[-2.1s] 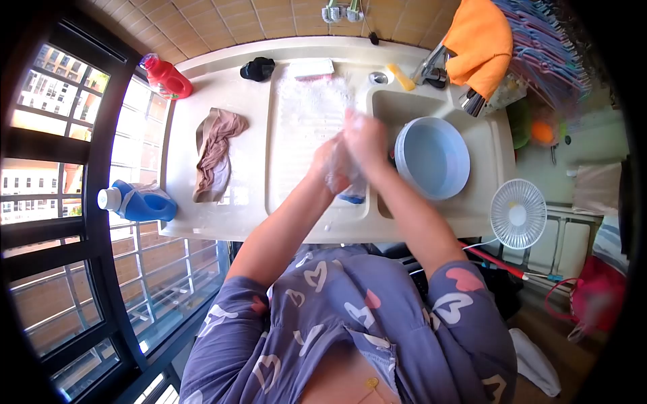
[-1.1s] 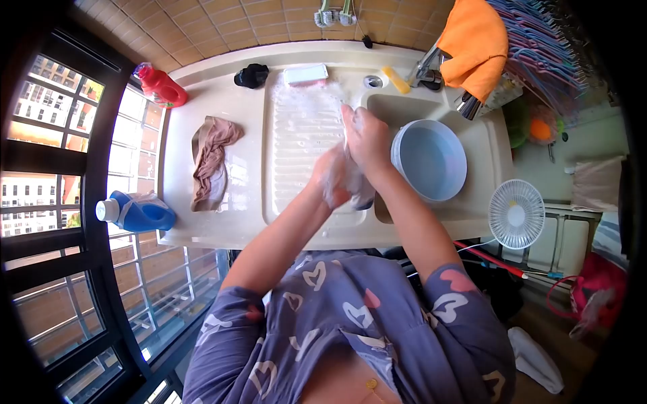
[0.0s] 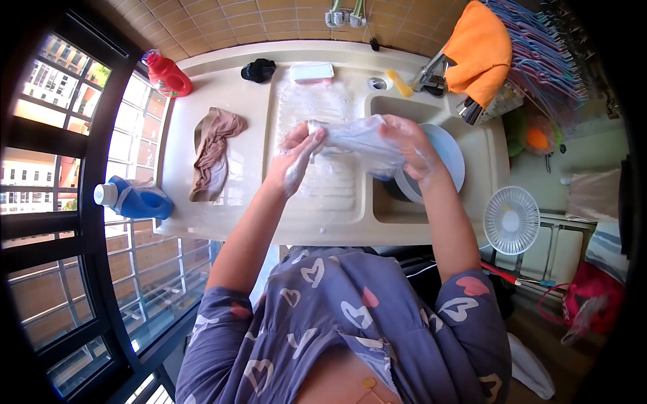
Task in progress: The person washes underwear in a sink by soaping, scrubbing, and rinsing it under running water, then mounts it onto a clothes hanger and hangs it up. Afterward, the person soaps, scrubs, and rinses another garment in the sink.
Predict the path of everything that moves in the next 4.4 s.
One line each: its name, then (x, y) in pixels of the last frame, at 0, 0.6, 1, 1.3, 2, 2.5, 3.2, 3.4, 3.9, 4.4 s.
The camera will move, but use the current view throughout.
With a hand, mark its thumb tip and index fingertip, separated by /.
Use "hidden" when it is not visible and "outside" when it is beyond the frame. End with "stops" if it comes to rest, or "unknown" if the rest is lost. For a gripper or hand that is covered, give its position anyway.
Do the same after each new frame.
white underwear with blue trim: (356, 143) (327, 143) (344, 147) (342, 138) (318, 157) (316, 157) (405, 174) (402, 176) hidden hidden
left hand: (324, 131)/(330, 133) (323, 112)/(340, 130) (340, 117)/(356, 121) (342, 100)/(351, 105) (321, 145)/(315, 122) (313, 147)/(312, 126) (386, 180)/(383, 176) (389, 176)/(384, 172) (418, 144)/(418, 148) (403, 156)/(402, 162)
right hand: (381, 119)/(365, 126) (318, 151)/(327, 147) (342, 93)/(345, 115) (347, 77)/(361, 93) (318, 143)/(321, 144) (312, 124)/(318, 130) (401, 170)/(402, 169) (404, 165)/(409, 164) (419, 144)/(419, 145) (411, 171)/(417, 168)

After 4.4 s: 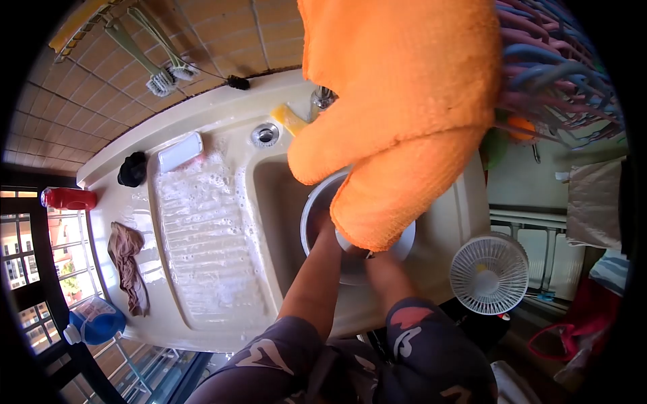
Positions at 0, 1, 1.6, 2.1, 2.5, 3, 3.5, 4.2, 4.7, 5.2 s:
white underwear with blue trim: hidden (208, 250) (208, 241) (210, 248) (226, 237) (224, 224) (226, 224) (232, 197) (227, 205) (213, 218)
chrome faucet spout draped with orange cloth: (399, 111) (399, 111) (399, 111) (399, 111) (399, 111) (399, 111) (301, 60) (331, 40) (158, 100) (181, 101)
left hand: (341, 196)/(343, 202) (204, 255)/(196, 233) (209, 249)/(198, 223) (213, 250)/(203, 222) (218, 246)/(206, 219) (211, 241)/(204, 218) (211, 242)/(201, 220) (237, 215)/(219, 200) (237, 228)/(213, 209) (219, 230)/(198, 211)
right hand: (352, 218)/(359, 211) (215, 262)/(220, 258) (187, 189)/(199, 191) (199, 212)/(209, 221) (200, 213)/(209, 220) (237, 188)/(232, 198) (226, 225)/(223, 187) (325, 107)/(345, 105) (143, 211)/(146, 187) (194, 197)/(198, 185)

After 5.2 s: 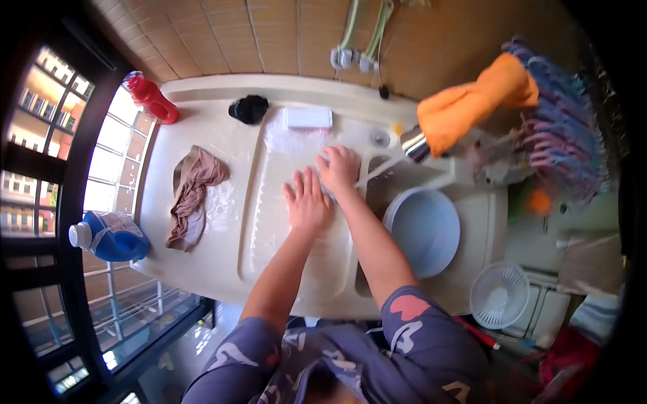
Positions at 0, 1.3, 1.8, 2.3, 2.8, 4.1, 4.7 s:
white underwear with blue trim: (328, 182) (369, 194) (373, 163) (328, 163) (334, 168) (317, 175) (314, 186)
left hand: (326, 194)/(313, 171) (355, 165)/(359, 170) (360, 133)/(364, 135) (347, 163)/(346, 161) (352, 165)/(338, 168) (356, 194)/(361, 174) (307, 194)/(295, 166)
right hand: (321, 158)/(327, 150) (392, 188)/(379, 192) (374, 208)/(372, 206) (379, 252)/(378, 253) (380, 265)/(380, 264) (375, 264)/(376, 262) (317, 165)/(321, 158)

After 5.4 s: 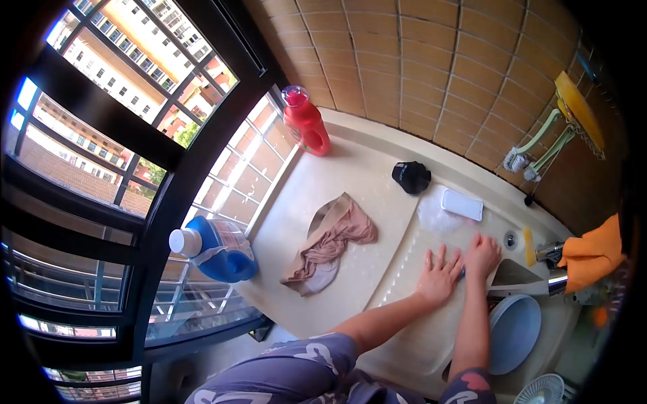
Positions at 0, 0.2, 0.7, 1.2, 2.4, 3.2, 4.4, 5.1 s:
white underwear with blue trim: (464, 270) (468, 273) (477, 283) (487, 293) (500, 292) (515, 278) (499, 283) (503, 263)
left hand: (454, 281)/(461, 256) (455, 279)/(462, 255) (456, 278)/(461, 253) (481, 290)/(481, 279) (517, 282)/(517, 272) (505, 289)/(506, 268) (489, 277)/(483, 264) (527, 259)/(538, 241)
right hand: (475, 234)/(476, 246) (463, 264)/(464, 270) (462, 262)/(461, 271) (499, 267)/(492, 274) (508, 272)/(512, 269) (526, 273)/(529, 266) (515, 289)/(522, 275) (514, 264)/(523, 250)

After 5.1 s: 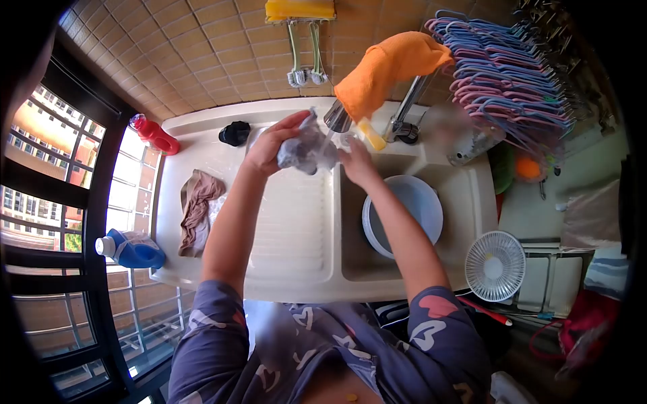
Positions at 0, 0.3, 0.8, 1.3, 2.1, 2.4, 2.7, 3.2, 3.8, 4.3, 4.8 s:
white underwear with blue trim: (307, 150) (310, 167) (299, 178) (305, 182) (308, 184) (310, 183) (298, 189) (310, 189) (314, 176) (312, 175) (308, 172)
left hand: (300, 132)/(313, 116) (310, 159)/(318, 132) (291, 189)/(277, 171) (298, 177)/(295, 158) (295, 190)/(286, 170) (297, 196)/(291, 173) (293, 193)/(292, 174) (296, 192)/(295, 173) (292, 189)/(290, 176) (303, 185)/(297, 174) (312, 147)/(308, 140)
right hand: (338, 150)/(346, 136) (303, 157)/(306, 147) (295, 182)/(301, 176) (296, 143)/(303, 150) (301, 172)/(308, 176) (290, 171)/(297, 174) (295, 149)/(303, 154) (295, 170)/(300, 179) (338, 184)/(342, 181) (370, 195)/(374, 186) (318, 156)/(309, 160)

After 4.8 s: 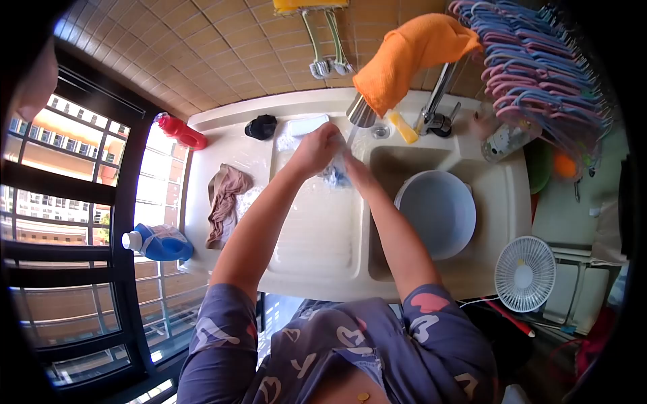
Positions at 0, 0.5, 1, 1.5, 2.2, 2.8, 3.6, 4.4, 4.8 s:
white underwear with blue trim: (335, 168) (332, 155) (340, 151) (328, 149) (329, 139) (324, 138) (321, 161) (321, 153) (324, 159)
left hand: (337, 142)/(333, 134) (316, 148)/(319, 148) (345, 143)/(350, 146) (327, 141)/(313, 128) (271, 131)/(273, 122) (268, 157)/(280, 125) (325, 184)/(322, 167) (327, 180)/(323, 162) (327, 180)/(324, 161)
right hand: (344, 151)/(336, 154) (335, 148)/(339, 134) (334, 150)/(342, 156) (337, 168)/(346, 159) (380, 132)/(376, 125) (385, 135)/(374, 115) (315, 162)/(324, 156) (322, 153)/(328, 156) (327, 144)/(335, 150)

